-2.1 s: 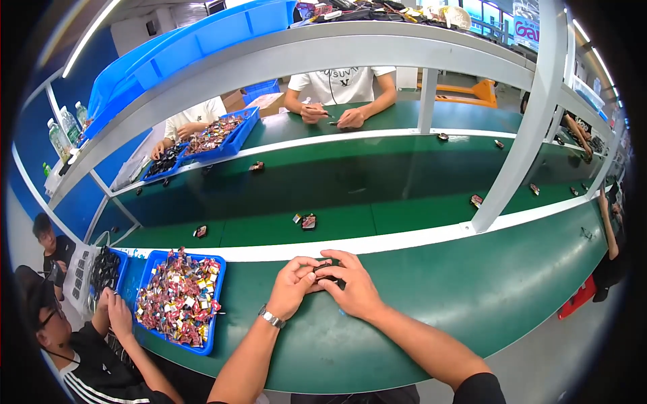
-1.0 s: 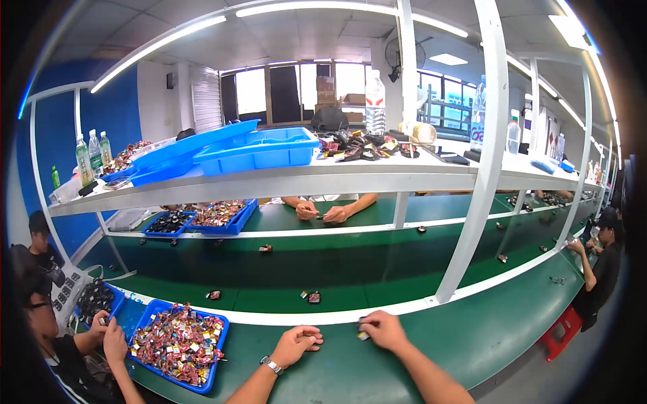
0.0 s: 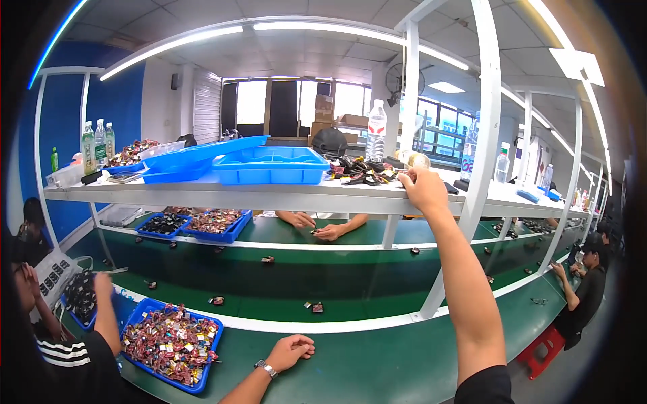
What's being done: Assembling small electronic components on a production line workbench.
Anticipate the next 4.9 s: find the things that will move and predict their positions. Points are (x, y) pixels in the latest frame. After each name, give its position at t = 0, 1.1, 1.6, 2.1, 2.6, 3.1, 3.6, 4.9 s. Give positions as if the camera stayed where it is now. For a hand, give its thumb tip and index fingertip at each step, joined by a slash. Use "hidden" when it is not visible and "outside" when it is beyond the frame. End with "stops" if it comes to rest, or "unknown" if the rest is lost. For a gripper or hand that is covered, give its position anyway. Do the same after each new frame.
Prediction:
small black casing with red circuit board: (316, 308) (331, 308) (305, 354) (304, 342) (307, 346) (308, 345) (310, 346) (305, 346)
left hand: (307, 346)/(311, 344) (300, 340)/(303, 337) (301, 343)/(310, 343) (298, 340)/(303, 332) (300, 345)/(304, 338) (304, 351)/(311, 341) (303, 349)/(310, 340) (299, 347)/(304, 340)
right hand: (401, 178)/(409, 176) (326, 311)/(337, 303) (314, 360)/(306, 341) (306, 351)/(307, 346) (312, 355)/(313, 349) (312, 352)/(312, 349) (312, 354)/(311, 350) (308, 352)/(305, 345)

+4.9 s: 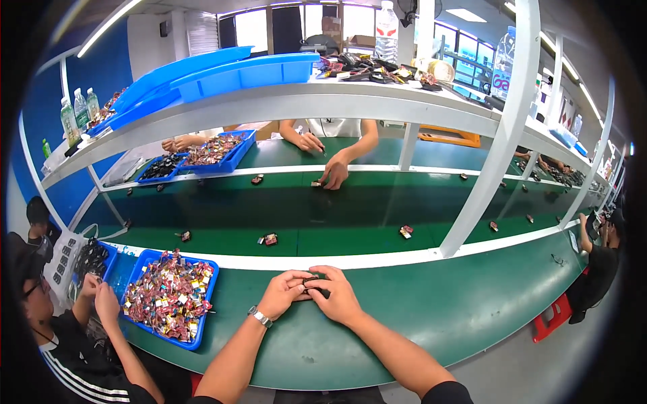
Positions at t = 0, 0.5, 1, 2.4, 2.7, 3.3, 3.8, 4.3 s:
small black casing with red circuit board: (308, 286) (309, 283) (308, 283) (323, 249) (339, 245) (380, 235) stops
small black casing with red circuit board: (269, 239) (269, 239) (269, 239) (269, 239) (269, 239) (283, 301) (301, 290) (303, 289)
left hand: (303, 285)/(309, 277) (305, 285)/(312, 273) (305, 285)/(312, 274) (302, 274)/(302, 260) (303, 275)/(305, 267) (306, 274)/(317, 274) (308, 280)/(315, 267) (306, 281)/(312, 269)
right hand: (312, 291)/(309, 284) (315, 286)/(313, 278) (313, 286)/(312, 279) (323, 252)/(325, 242) (319, 238)/(331, 222) (318, 298)/(317, 268) (313, 283)/(315, 272) (320, 285)/(312, 277)

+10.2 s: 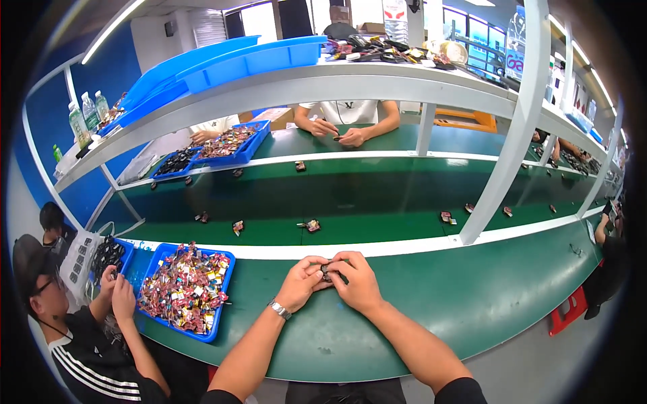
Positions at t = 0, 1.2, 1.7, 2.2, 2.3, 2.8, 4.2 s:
small black casing with red circuit board: (328, 274) (310, 269) (346, 229) (405, 226) (428, 224) stops
small black casing with red circuit board: (311, 225) (311, 225) (311, 225) (311, 230) (296, 245) (274, 306) (302, 293)
left hand: (322, 272)/(326, 262) (321, 268)/(324, 258) (325, 265)/(325, 250) (320, 262)/(322, 257) (313, 257)/(315, 254) (324, 269)/(334, 261) (327, 274)/(333, 261)
right hand: (332, 275)/(330, 267) (328, 275)/(326, 263) (356, 230)/(359, 219) (339, 229)/(350, 215) (340, 242)/(346, 221) (339, 281)/(333, 255) (338, 280)/(337, 275)

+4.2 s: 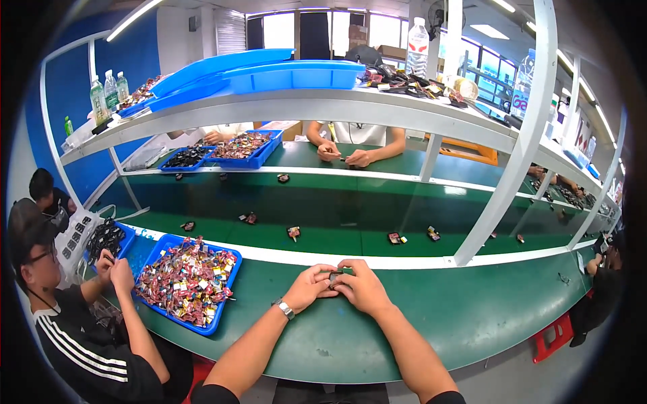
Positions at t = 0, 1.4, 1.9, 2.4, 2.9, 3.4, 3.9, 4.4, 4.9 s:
small black casing with red circuit board: (336, 280) (340, 281) (341, 278) (341, 276) (337, 277) (337, 279) (332, 274) (362, 257) (391, 239)
small black casing with red circuit board: (293, 232) (293, 232) (293, 232) (293, 232) (293, 232) (293, 232) (293, 232) (293, 232) (344, 268)
left hand: (329, 282)/(336, 270) (326, 279)/(332, 272) (324, 279)/(328, 271) (323, 278)/(326, 269) (325, 277)/(329, 269) (326, 278)/(331, 270) (324, 272)/(328, 261) (327, 273)/(331, 266) (321, 266)/(325, 266)
right hand: (339, 287)/(339, 283) (333, 285)/(331, 279) (331, 284)/(329, 278) (328, 284)/(328, 276) (332, 281)/(333, 276) (334, 279)/(337, 277) (331, 277)/(333, 266) (349, 234)/(367, 221) (346, 271)/(354, 250)

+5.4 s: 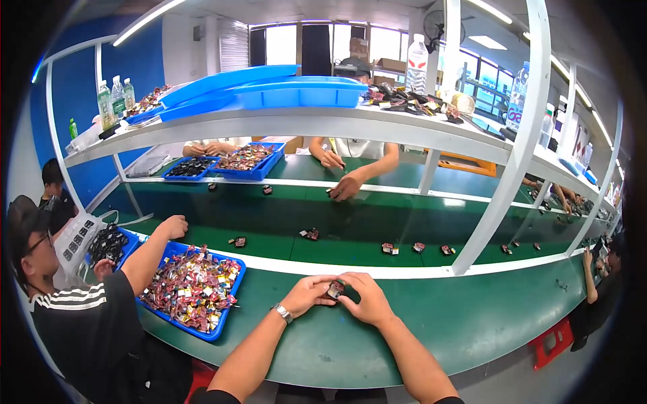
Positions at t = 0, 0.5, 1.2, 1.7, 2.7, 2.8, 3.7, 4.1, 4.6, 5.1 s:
small black casing with red circuit board: (335, 290) (343, 285) (344, 287) (350, 289) (352, 282) (356, 283) (350, 279) (339, 279) stops
right hand: (341, 298)/(341, 278) (340, 294)/(339, 287) (339, 295)/(338, 291) (338, 296)/(337, 291) (333, 295)/(331, 289) (337, 295)/(336, 288) (338, 294)/(334, 287) (337, 293)/(334, 285) (339, 289)/(339, 283) (340, 291)/(340, 286)

